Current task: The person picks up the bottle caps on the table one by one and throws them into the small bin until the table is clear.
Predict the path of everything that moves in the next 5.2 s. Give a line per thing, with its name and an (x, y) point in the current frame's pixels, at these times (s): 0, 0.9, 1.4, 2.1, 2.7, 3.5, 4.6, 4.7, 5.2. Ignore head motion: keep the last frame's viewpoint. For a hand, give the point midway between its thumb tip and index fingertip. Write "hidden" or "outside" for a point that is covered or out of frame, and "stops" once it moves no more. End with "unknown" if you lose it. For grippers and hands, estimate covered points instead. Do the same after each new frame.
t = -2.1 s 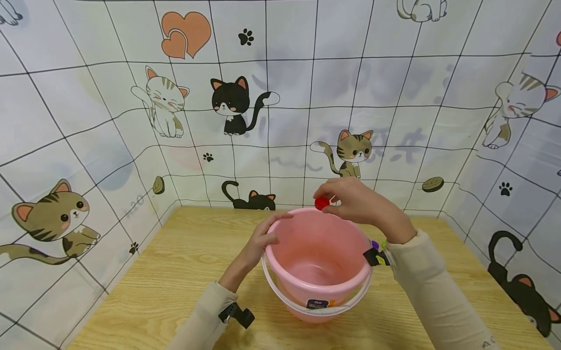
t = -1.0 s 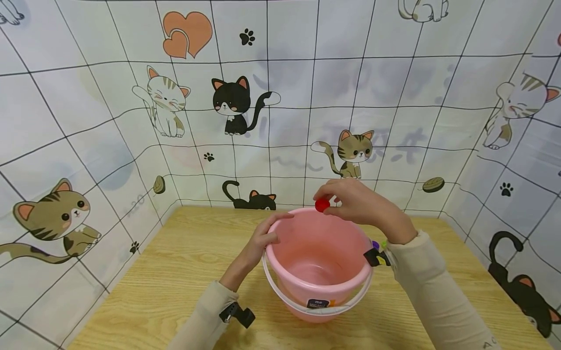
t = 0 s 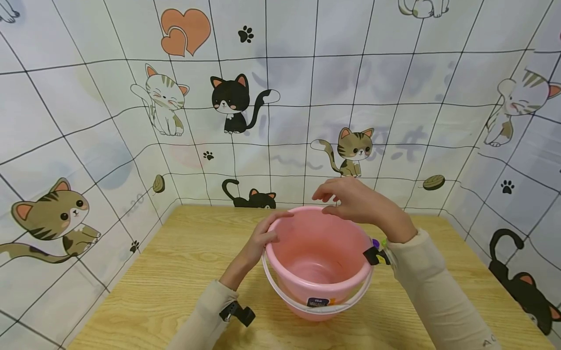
right hand: (323, 207) (365, 214) (377, 228) (386, 246) (391, 252) (390, 257) stops

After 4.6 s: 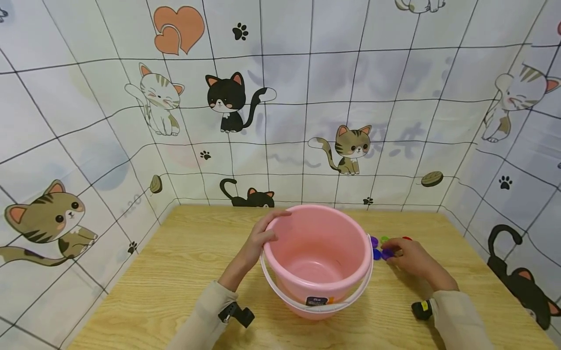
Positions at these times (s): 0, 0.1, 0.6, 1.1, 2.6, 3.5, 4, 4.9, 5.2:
purple bottle cap: (387, 254) (388, 254) (389, 255) (390, 254) (387, 239) (387, 238) stops
right hand: (388, 255) (388, 256) (389, 255) (391, 255) (387, 242) (386, 240) (385, 238) stops

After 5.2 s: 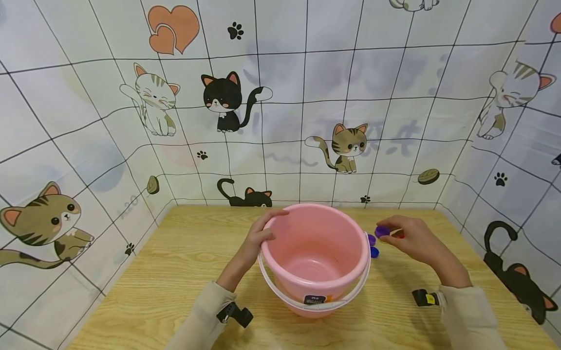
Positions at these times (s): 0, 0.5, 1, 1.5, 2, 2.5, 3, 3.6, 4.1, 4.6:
purple bottle cap: (382, 231) (382, 230) (381, 230) (381, 230) (379, 228) (377, 224) (373, 219) (368, 213) (365, 212) (362, 208)
right hand: (382, 233) (382, 233) (381, 232) (380, 230) (379, 229) (377, 226) (373, 220) (368, 216) (365, 215) (362, 212)

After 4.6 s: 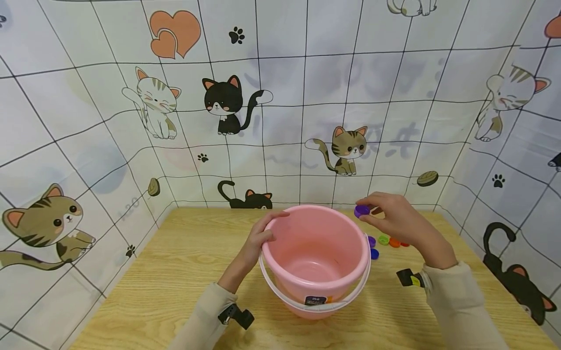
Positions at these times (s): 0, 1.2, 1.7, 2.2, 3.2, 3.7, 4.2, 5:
purple bottle cap: (362, 210) (350, 200) (340, 197) (333, 194) (325, 193) (322, 196) stops
right hand: (362, 213) (350, 204) (341, 200) (334, 198) (325, 197) (323, 200) (319, 202) (319, 202)

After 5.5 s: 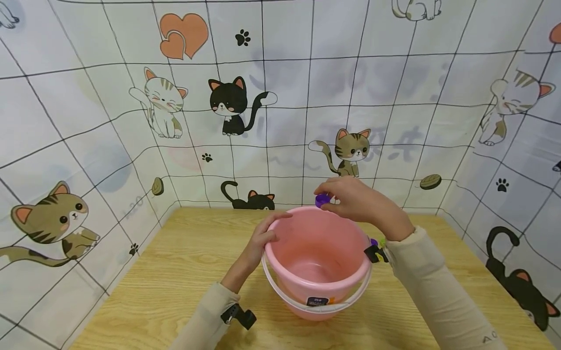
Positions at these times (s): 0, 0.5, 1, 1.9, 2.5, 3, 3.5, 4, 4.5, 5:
right hand: (322, 203) (323, 203) (323, 202) (330, 203) (343, 207) (360, 216) (366, 228) (370, 241) (371, 248) (373, 252)

